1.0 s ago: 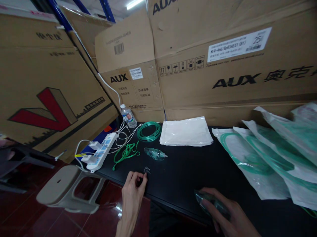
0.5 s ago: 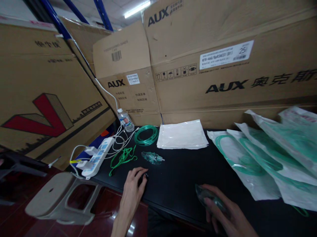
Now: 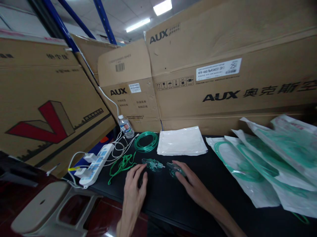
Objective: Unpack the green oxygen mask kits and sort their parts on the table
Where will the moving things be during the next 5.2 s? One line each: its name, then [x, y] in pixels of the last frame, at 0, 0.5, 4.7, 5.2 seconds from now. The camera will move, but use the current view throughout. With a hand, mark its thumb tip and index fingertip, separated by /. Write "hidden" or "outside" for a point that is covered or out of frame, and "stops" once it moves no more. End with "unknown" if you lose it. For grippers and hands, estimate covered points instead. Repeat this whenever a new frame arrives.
clear green oxygen mask: [175, 170] [156, 166] [152, 163] [152, 163]
left hand: [145, 174]/[146, 166] [150, 164]/[156, 158] unknown
right hand: [178, 172]/[172, 163] [161, 169]/[155, 159] unknown

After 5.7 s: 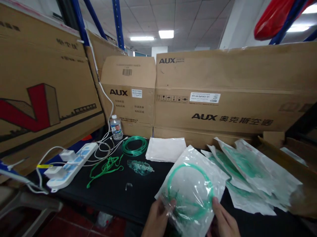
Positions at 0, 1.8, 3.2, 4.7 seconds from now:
white and clear plastic pouch: [191, 190] [170, 148] [176, 150] [176, 150]
coiled green tubing: [190, 192] [177, 192] [184, 192] [181, 185]
clear green oxygen mask: [185, 210] [167, 198] [172, 187] [174, 183]
green elastic strap: hidden [169, 210] [164, 227] [163, 198]
left hand: [174, 199]/[173, 195] [170, 194]/[168, 202] [172, 193]/[167, 188] [179, 182]/[179, 187]
right hand: [209, 193]/[205, 208] [175, 151]/[172, 152] [183, 192]/[181, 193] [185, 187]/[180, 194]

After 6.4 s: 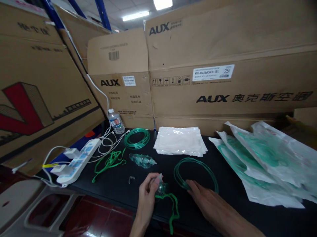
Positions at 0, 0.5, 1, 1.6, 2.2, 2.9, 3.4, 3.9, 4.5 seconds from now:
coiled green tubing: [196, 177] [148, 127] [134, 138] [137, 136] stops
clear green oxygen mask: [161, 188] [168, 187] [168, 188] [178, 177] [184, 173] [192, 186] [190, 188] [191, 188] [176, 172]
green elastic strap: [173, 209] [177, 197] [179, 200] [182, 205] [189, 199] [201, 205] [193, 203] [194, 203] [193, 198]
left hand: [159, 177]/[162, 180] [166, 177]/[169, 178] [166, 177]/[168, 178] [178, 172]/[177, 167] [187, 169]/[182, 165] [185, 192]/[188, 187] [184, 186]/[186, 185] [185, 189]/[189, 187] [171, 175]/[173, 174]
right hand: [193, 191]/[184, 185] [146, 124]/[144, 125] [131, 144]/[130, 139] [187, 205]/[187, 201] [198, 191]/[193, 185] [198, 188]/[193, 188] [196, 193]/[191, 195] [196, 188]/[190, 188] [199, 201]/[197, 207]

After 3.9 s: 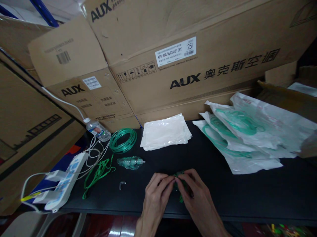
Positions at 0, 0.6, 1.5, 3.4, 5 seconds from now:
clear green oxygen mask: [177, 180] [163, 167] [167, 167] [169, 169] [164, 172]
green elastic strap: [181, 194] [178, 188] [177, 192] [195, 194] [98, 169]
left hand: [171, 182]/[176, 179] [157, 171]/[160, 170] [166, 172]/[159, 163] [167, 176]/[164, 164] [107, 167]/[101, 161]
right hand: [181, 179]/[176, 179] [185, 191]/[183, 197] [173, 182]/[169, 169] [192, 194]/[197, 211] [189, 191]/[181, 184]

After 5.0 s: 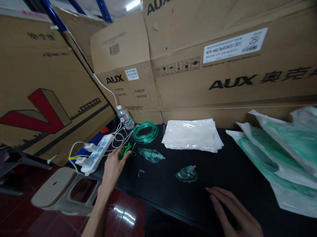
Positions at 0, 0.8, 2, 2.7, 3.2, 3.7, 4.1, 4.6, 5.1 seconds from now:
clear green oxygen mask: [187, 174] [187, 175] [204, 184] [208, 192] [209, 196] [213, 198] [211, 193] [212, 195] [210, 197]
left hand: [132, 152]/[127, 146] [132, 169]/[134, 164] [193, 187]/[194, 181] [194, 185]/[198, 189] [194, 186]/[198, 191] [199, 195]/[202, 195] [198, 190]/[199, 189] [198, 195]/[198, 194] [196, 191]/[196, 194]
right hand: [217, 205]/[207, 194] [186, 179]/[183, 169] [215, 189]/[217, 177] [207, 194]/[203, 184] [202, 197]/[198, 183] [206, 197]/[199, 188] [206, 197]/[200, 182] [206, 198]/[201, 187] [203, 194]/[199, 191]

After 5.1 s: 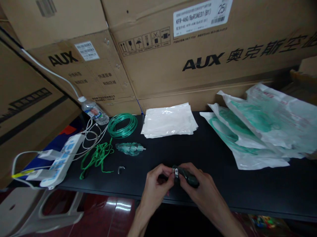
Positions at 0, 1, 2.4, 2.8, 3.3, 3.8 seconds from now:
clear green oxygen mask: [186, 176] [187, 175] [186, 177] [185, 177] [186, 188] [185, 192]
left hand: [174, 174]/[175, 176] [178, 171]/[180, 173] [177, 172]/[176, 178] [173, 176]/[173, 165] [174, 192]/[180, 179] [176, 197]/[177, 187]
right hand: [181, 175]/[177, 173] [184, 174]/[177, 166] [178, 174]/[173, 170] [177, 180]/[173, 180] [177, 185]/[179, 198] [176, 183]/[177, 197]

